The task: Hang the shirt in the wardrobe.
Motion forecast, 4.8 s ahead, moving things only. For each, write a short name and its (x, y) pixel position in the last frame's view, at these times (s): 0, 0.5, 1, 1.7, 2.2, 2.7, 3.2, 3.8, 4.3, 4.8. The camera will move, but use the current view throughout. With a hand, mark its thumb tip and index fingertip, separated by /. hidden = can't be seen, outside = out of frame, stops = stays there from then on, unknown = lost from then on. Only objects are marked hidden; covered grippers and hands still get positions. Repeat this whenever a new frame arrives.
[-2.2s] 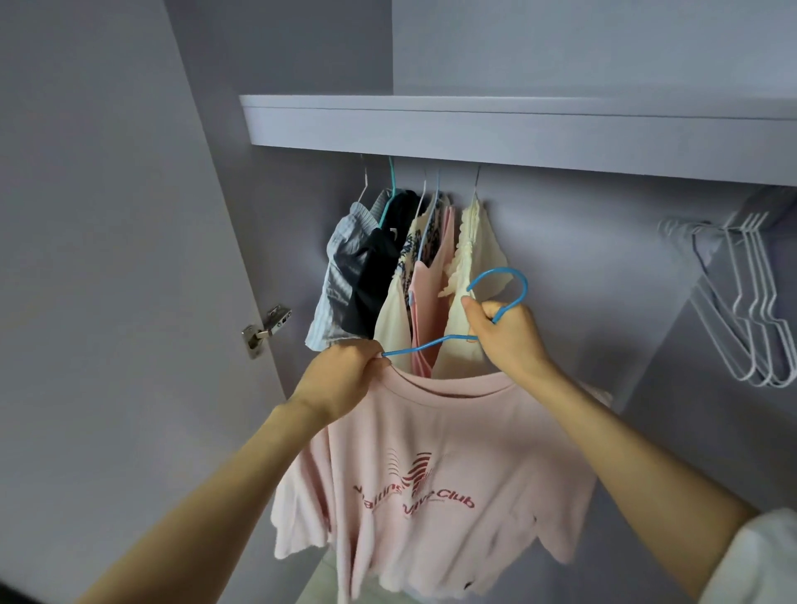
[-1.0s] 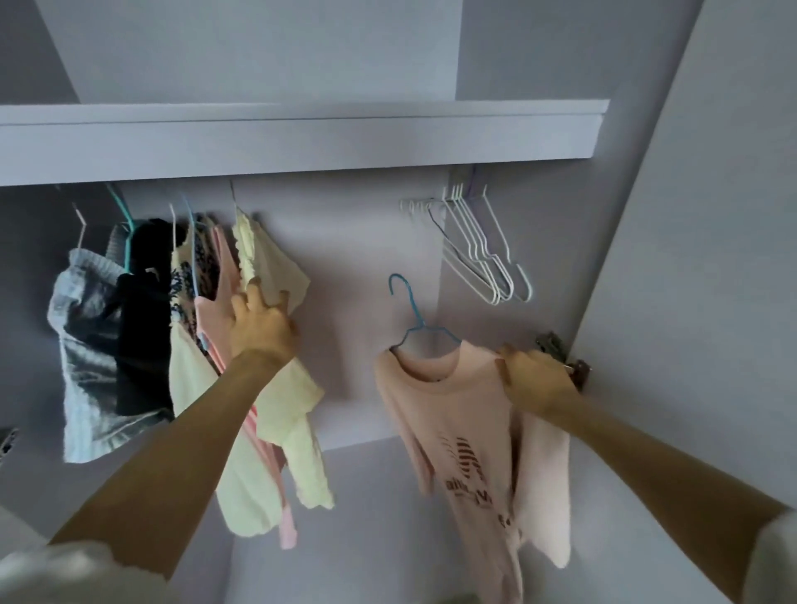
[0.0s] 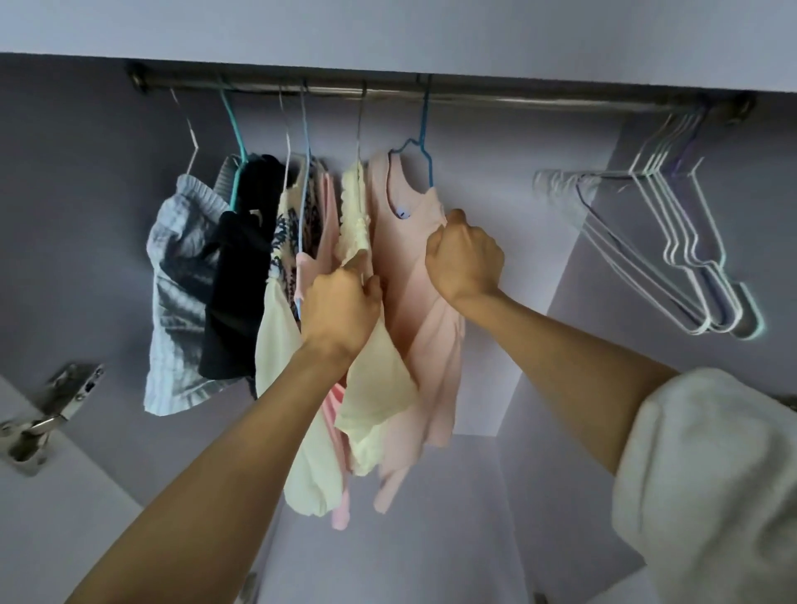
pink T-shirt with red print: (417, 324) (431, 262) stops
blue wire hanger: (418, 144) (420, 162) stops
pale yellow ruffled top: (367, 330) (376, 353) (385, 259) stops
left hand: (369, 270)/(364, 248) (361, 340)/(342, 294) outside unknown
right hand: (450, 228)/(453, 226) (469, 331)/(472, 278) outside unknown

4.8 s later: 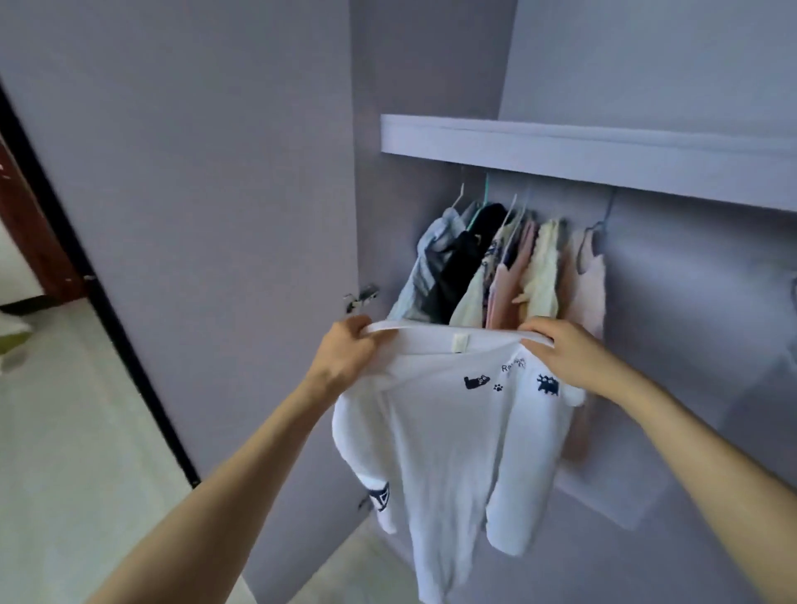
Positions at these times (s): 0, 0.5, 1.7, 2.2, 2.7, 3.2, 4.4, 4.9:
white T-shirt with black cat prints: (448, 430) (566, 395) (617, 365) (581, 402) (553, 422) (541, 420) (530, 383) (498, 370)
white wire hanger: hidden hidden outside (726, 411) (710, 451) (690, 399) (604, 344) (559, 370)
left hand: (395, 328)/(374, 342) (581, 294)/(556, 310) (663, 296)/(628, 302) (620, 331)/(595, 342) (583, 343)/(568, 358) (555, 343)/(556, 359) (494, 305)/(499, 315) (510, 262)/(528, 272)
right hand: (522, 341)/(516, 346) (744, 356)/(731, 373) outside (707, 431)/(701, 436) (739, 450)/(717, 457) (714, 425)/(721, 435) (636, 336)/(622, 345) (580, 382)/(571, 385)

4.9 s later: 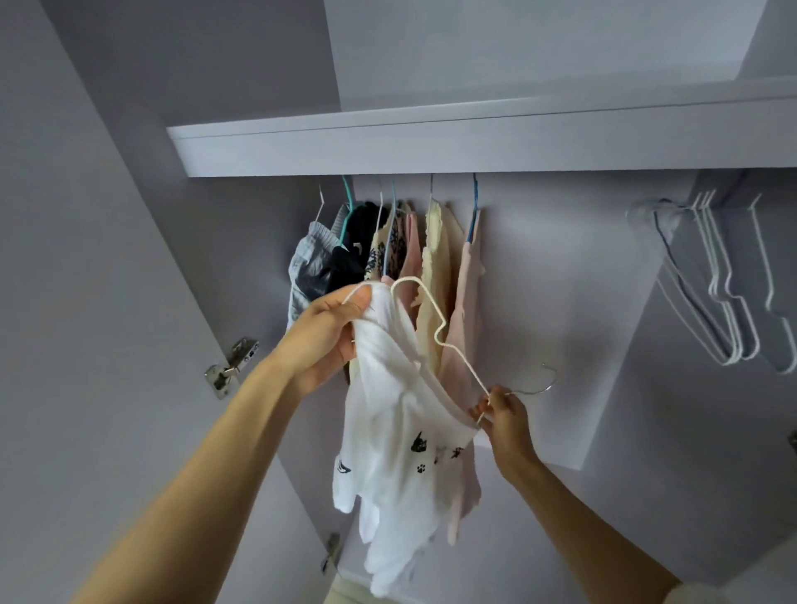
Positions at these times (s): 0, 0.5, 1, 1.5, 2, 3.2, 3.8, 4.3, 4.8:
pink T-shirt with red print: (463, 336) (463, 336) (463, 336) (463, 336) (463, 336) (463, 336) (473, 379) (468, 386) (471, 379)
pale yellow ruffled top: (436, 280) (436, 280) (436, 280) (436, 280) (436, 280) (436, 280) (433, 325) (431, 335) (438, 340)
white T-shirt with black cat prints: (398, 436) (431, 460) (425, 475) (442, 473) (468, 478) (468, 478) (619, 560) (576, 415) (515, 344)
white wire hanger: (467, 386) (475, 355) (471, 363) (512, 357) (495, 355) (471, 349) (543, 438) (550, 271) (504, 234)
left hand: (372, 295)/(397, 300) (314, 347)/(322, 347) (347, 341)/(352, 347) (324, 398)/(311, 403) (380, 394)/(373, 380) (381, 365)/(382, 376) (458, 353)/(464, 340) (479, 314)/(475, 275) (465, 323)/(470, 285)
right hand: (491, 391)/(484, 401) (491, 352)/(482, 358) (473, 339)/(469, 356) (515, 338)/(513, 350) (493, 335)/(490, 345) (629, 390)/(619, 365) (652, 445)/(666, 474) (631, 324)/(643, 335) (550, 283)/(551, 285)

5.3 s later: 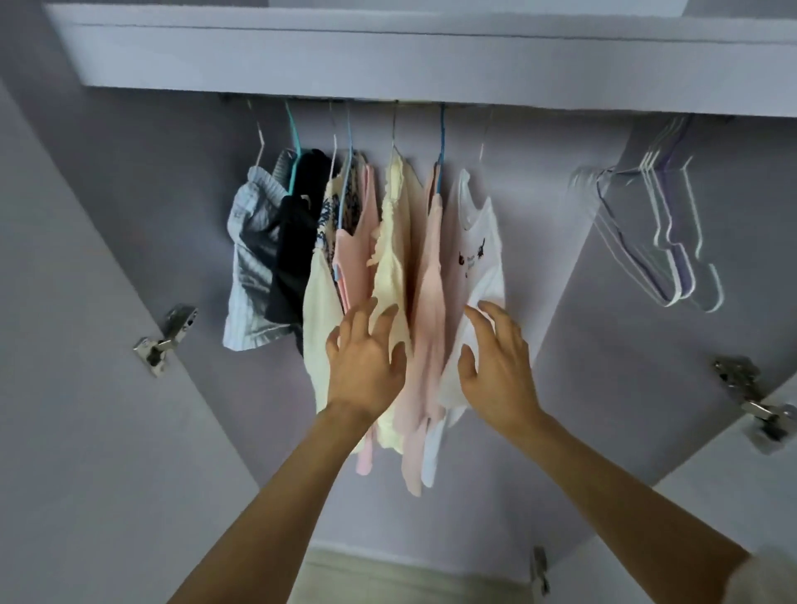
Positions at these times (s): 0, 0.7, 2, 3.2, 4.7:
grey T-shirt with dachshund prints: hidden hidden hidden outside (522, 382)
right hand: (468, 351)/(467, 312) outside unknown

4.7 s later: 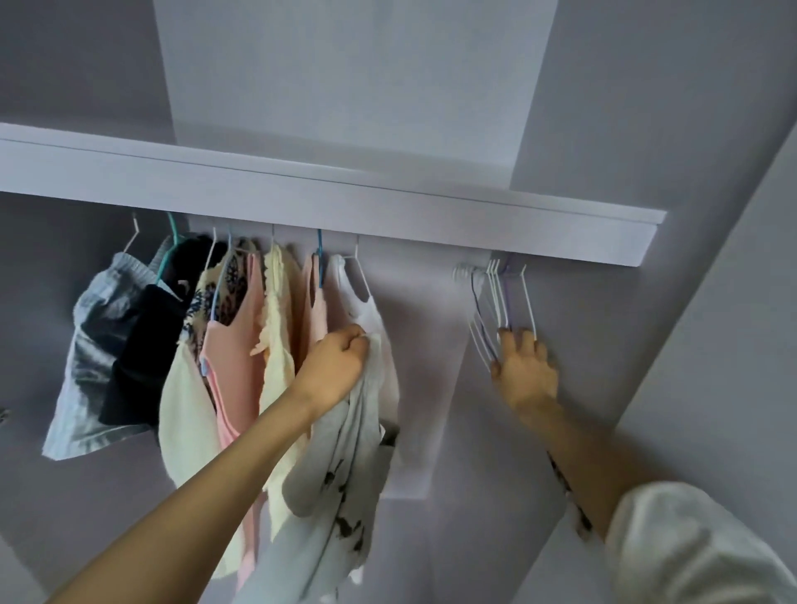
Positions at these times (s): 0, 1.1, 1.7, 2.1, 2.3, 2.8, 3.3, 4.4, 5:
grey T-shirt with dachshund prints: (330, 486) (329, 560) outside outside outside outside outside outside outside
white wire hanger: hidden (474, 387) (452, 425) (436, 471) (415, 484) (344, 443) (292, 453) (230, 427) (194, 432)
left hand: (358, 337)/(358, 357) (364, 426)/(339, 445) (300, 487)/(270, 501) (253, 501)/(230, 522) (227, 499)/(201, 520) (202, 535)/(201, 526) (68, 509)/(86, 491) outside outside
right hand: (498, 362)/(505, 332) (486, 438)/(480, 433) (442, 477)/(453, 503) (458, 473)/(442, 480) (464, 467)/(444, 494) (370, 425)/(371, 462) (342, 396)/(332, 438) (237, 375)/(243, 408) (196, 398)/(202, 416)

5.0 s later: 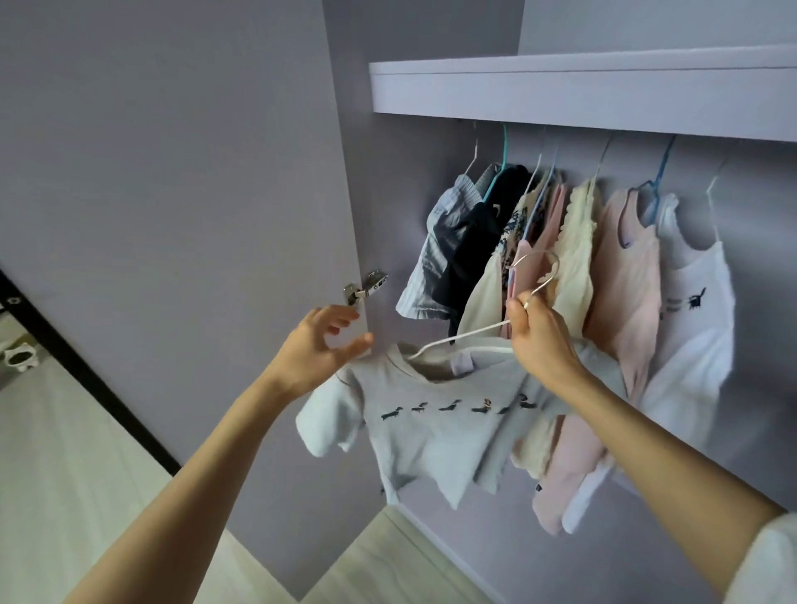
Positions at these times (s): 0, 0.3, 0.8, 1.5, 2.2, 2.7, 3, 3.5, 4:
grey T-shirt with dachshund prints: (442, 417) (451, 413) (473, 435) (477, 446) (383, 425) (398, 433) (421, 427) (562, 483) (615, 499)
white wire hanger: (508, 324) (533, 322) (518, 330) (516, 338) (400, 314) (424, 319) (460, 325) (585, 378) (669, 385)
left hand: (372, 334)/(363, 319) (334, 363)/(329, 359) (394, 358)/(390, 332) (443, 354)/(436, 360) (321, 340)/(328, 340) (345, 328)/(354, 330) (379, 334)/(382, 338) (506, 376)/(510, 389) (558, 362)/(559, 370)
right hand: (515, 298)/(517, 313) (534, 293)/(533, 321) (523, 300)/(523, 322) (514, 315)/(524, 337) (539, 354)/(546, 369) (601, 383)/(584, 376) (576, 374)/(566, 340) (714, 484)/(723, 481) outside

